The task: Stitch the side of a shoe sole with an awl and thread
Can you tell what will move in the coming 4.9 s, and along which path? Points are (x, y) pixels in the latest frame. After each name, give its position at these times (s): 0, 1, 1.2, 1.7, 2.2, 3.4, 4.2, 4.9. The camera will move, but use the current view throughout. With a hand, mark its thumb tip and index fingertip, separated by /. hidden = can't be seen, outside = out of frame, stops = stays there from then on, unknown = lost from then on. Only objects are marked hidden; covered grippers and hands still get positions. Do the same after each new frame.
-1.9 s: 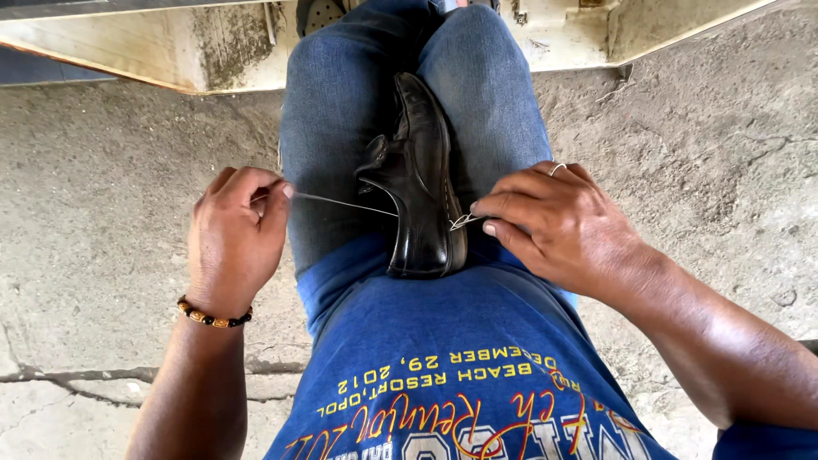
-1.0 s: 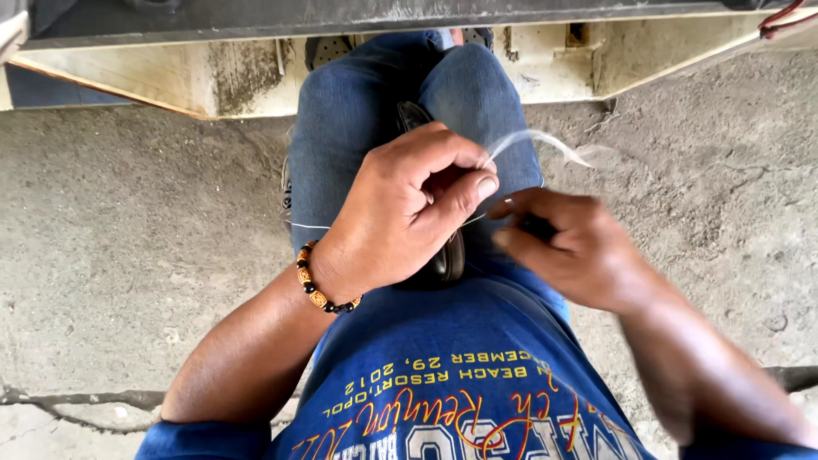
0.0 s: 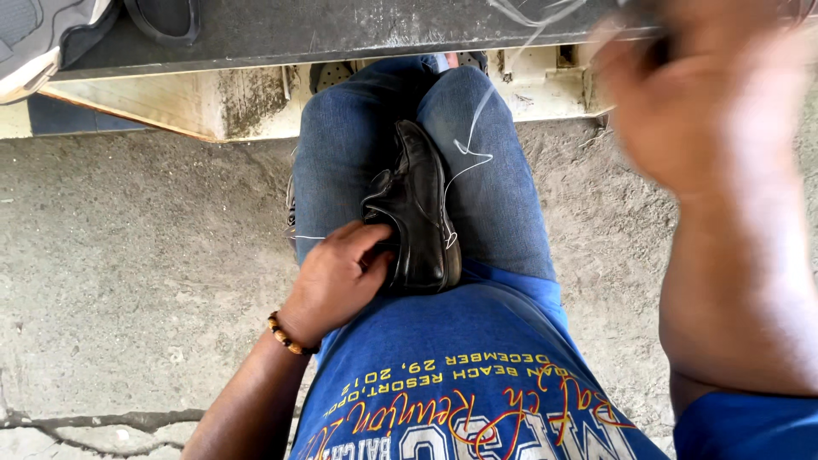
stitching awl: (654, 49) (478, 247) (467, 251) (503, 235) (494, 248) (466, 258) (461, 252) (472, 247)
white thread: (470, 153) (498, 189) (500, 189) (499, 183) (508, 192) (508, 192) (508, 192) (522, 184)
left hand: (386, 255)/(389, 242) (393, 259)/(393, 240) (388, 246)/(367, 243) (389, 259)/(374, 237) (431, 259)/(436, 257) (430, 277)/(433, 272) (425, 271)/(428, 266) (376, 252)/(395, 254)
right hand: (593, 74)/(604, 31) (433, 269)/(474, 239) (423, 273)/(472, 247) (468, 246)/(475, 227) (496, 259)/(478, 233) (475, 264)/(484, 264) (464, 263)/(467, 249) (473, 254)/(483, 243)

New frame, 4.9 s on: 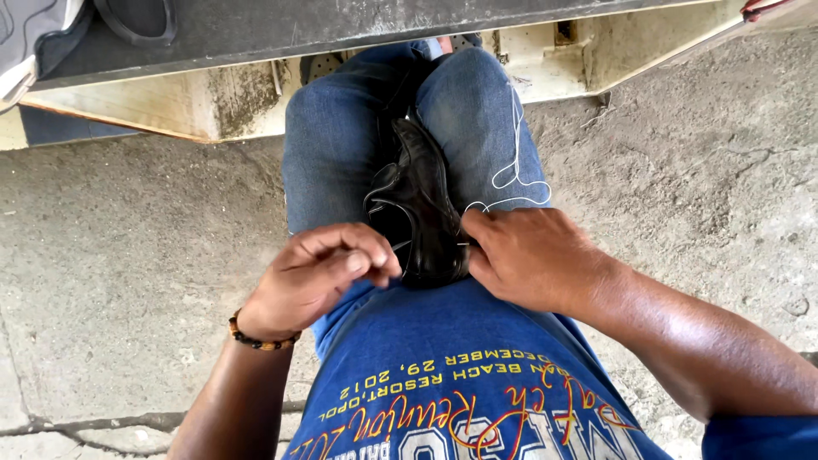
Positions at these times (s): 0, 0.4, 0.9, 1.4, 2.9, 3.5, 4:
stitching awl: (467, 244) (475, 246) (492, 236) (564, 216) (481, 238) (515, 241) (508, 226)
white thread: (509, 183) (512, 184) (505, 185) (503, 209) (459, 239) (474, 233) (476, 204)
left hand: (364, 257)/(384, 258) (409, 257)/(426, 255) (418, 250)/(432, 242) (401, 246)/(386, 253) (327, 222)/(321, 194) (401, 236)/(405, 207) (476, 199)/(485, 194)
right hand: (468, 252)/(478, 239) (469, 260)/(486, 242) (466, 257)/(514, 227) (573, 206)/(544, 207) (482, 244)/(468, 230) (519, 248)/(492, 250) (472, 241)/(468, 227)

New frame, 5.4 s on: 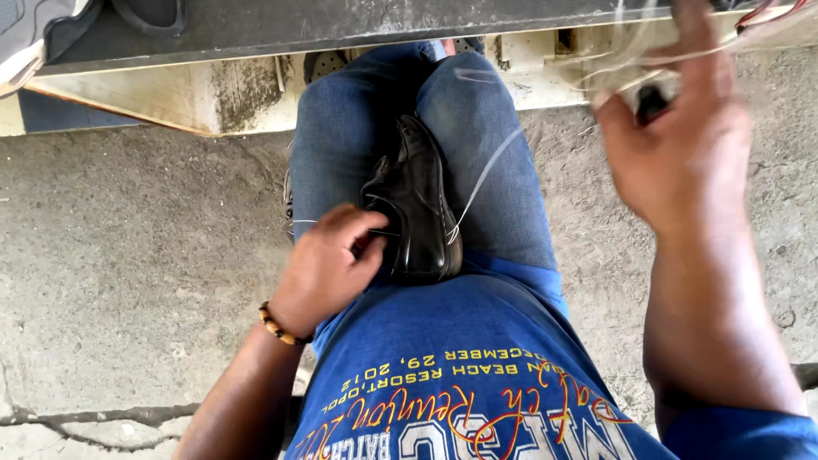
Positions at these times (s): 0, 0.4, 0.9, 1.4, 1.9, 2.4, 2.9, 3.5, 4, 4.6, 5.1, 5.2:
stitching awl: (649, 102) (470, 219) (478, 243) (465, 246) (497, 235) (491, 242) (469, 246) (461, 252) (489, 238) (488, 243) (497, 244) (511, 236)
white thread: (492, 166) (469, 143) (490, 180) (483, 180) (480, 182) (480, 182) (480, 182) (480, 182) (479, 172) (487, 180) (486, 185) (486, 186)
left hand: (378, 243)/(385, 227) (358, 256)/(344, 269) (396, 252)/(405, 229) (363, 225)/(330, 242) (430, 256)/(436, 246) (431, 256)/(442, 236) (435, 272)/(447, 249) (432, 275)/(442, 256) (395, 252)/(373, 209) (416, 237)/(433, 232) (427, 247)/(438, 251) (424, 244)/(434, 246)
right hand: (611, 92)/(668, 30) (463, 225)/(456, 212) (440, 260)/(478, 232) (431, 259)/(478, 247) (503, 248)/(487, 221) (491, 250)/(469, 231) (489, 258)/(490, 257) (474, 266)/(482, 261) (489, 246)/(493, 237) (482, 251)/(499, 238) (478, 254)/(519, 236) (478, 254)/(526, 233)

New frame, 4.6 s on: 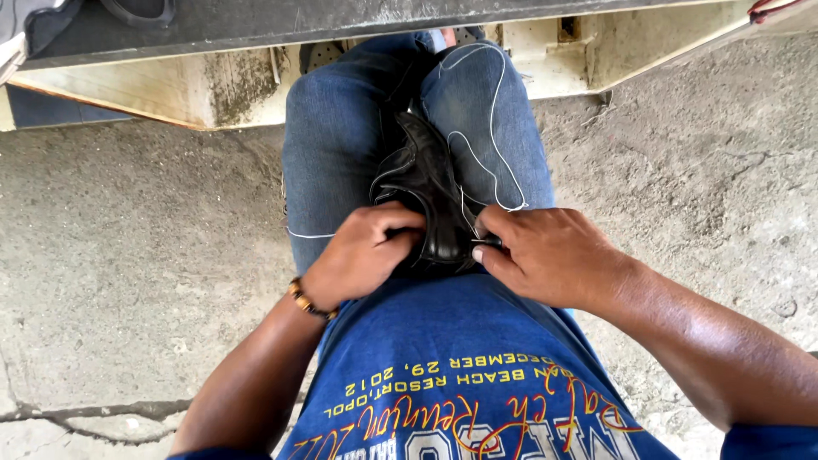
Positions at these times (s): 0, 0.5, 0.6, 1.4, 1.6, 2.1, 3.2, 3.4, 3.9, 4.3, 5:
black leather shoe: (424, 192) (425, 194) (423, 193) (418, 195) (418, 195) (418, 195) (418, 195) (418, 195) (418, 195) (410, 163) (414, 203)
stitching awl: (488, 243) (498, 245) (512, 237) (486, 237) (480, 238) (491, 237) (543, 261) (592, 269) (503, 235) (743, 159) (608, 146)
white thread: (488, 179) (487, 184) (487, 186) (462, 235) (460, 236) (467, 238) (482, 229) (516, 240) (525, 174) (705, 148) (494, 180)
left hand: (414, 238)/(433, 232) (426, 248)/(437, 252) (423, 245)/(434, 247) (348, 221)/(350, 206) (353, 222)/(355, 206) (356, 221)/(359, 202) (365, 218)/(367, 195) (452, 248)/(455, 218) (516, 195)/(528, 176) (479, 242)/(478, 234) (376, 242)/(382, 223)
right hand: (483, 252)/(500, 237) (479, 256)/(521, 237) (478, 256)/(528, 233) (480, 244)/(473, 227) (475, 244)/(462, 229) (490, 240)/(481, 228) (540, 246)/(508, 248) (615, 271)/(562, 243) (465, 242)/(476, 246) (660, 188)/(669, 154) (570, 154)/(589, 88)

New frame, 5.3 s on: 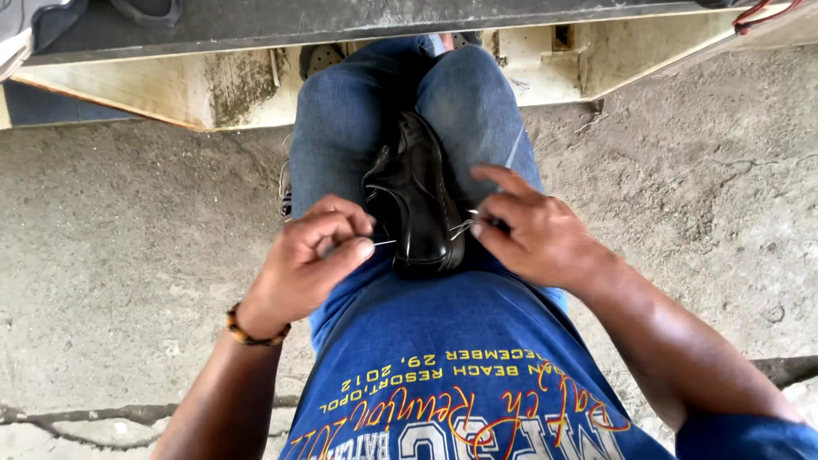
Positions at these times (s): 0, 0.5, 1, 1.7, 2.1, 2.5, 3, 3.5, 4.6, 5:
black leather shoe: (417, 198) (418, 196) (419, 194) (429, 195) (431, 194) (432, 197) (427, 197) (441, 183) (436, 179) (435, 184)
stitching awl: (491, 221) (485, 243) (474, 244) (500, 242) (499, 246) (485, 249) (480, 249) (518, 197) (517, 215) (557, 237)
white thread: (460, 227) (471, 234) (465, 232) (515, 193) (515, 193) (515, 193) (515, 193) (407, 210) (518, 186) (514, 208)
left hand: (369, 250)/(342, 263) (399, 248)/(401, 231) (356, 212)/(324, 227) (438, 255)/(448, 251) (435, 255)/(451, 248) (439, 265)/(459, 247) (437, 264)/(453, 248) (386, 219)/(377, 196) (430, 219)/(448, 218) (433, 218)/(436, 218)
right hand: (481, 232)/(477, 221) (437, 257)/(487, 233) (436, 256)/(477, 240) (507, 255)/(487, 229) (509, 258)/(486, 234) (505, 262)/(483, 248) (474, 256)/(484, 250) (512, 203)/(507, 196) (489, 227)/(537, 213) (555, 218)/(535, 212)

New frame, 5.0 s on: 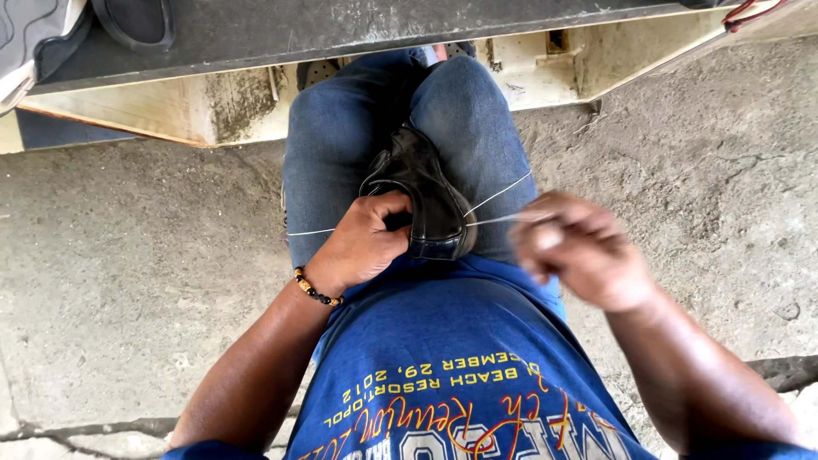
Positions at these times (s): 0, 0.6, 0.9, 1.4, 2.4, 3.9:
stitching awl: (543, 243) (488, 229) (481, 208) (502, 220) (588, 159) (481, 229)
white thread: (496, 217) (465, 215) (461, 214) (469, 219) (462, 191) (466, 219)
left hand: (423, 227)/(425, 227) (272, 185)/(260, 195) (313, 193)/(308, 177) (382, 221)/(389, 202) (452, 181)/(461, 173) (390, 228)/(387, 218)
right hand: (539, 225)/(521, 218) (454, 247)/(476, 214) (491, 216)/(480, 203) (499, 229)/(490, 214) (553, 171)/(543, 159) (431, 244)/(479, 220)

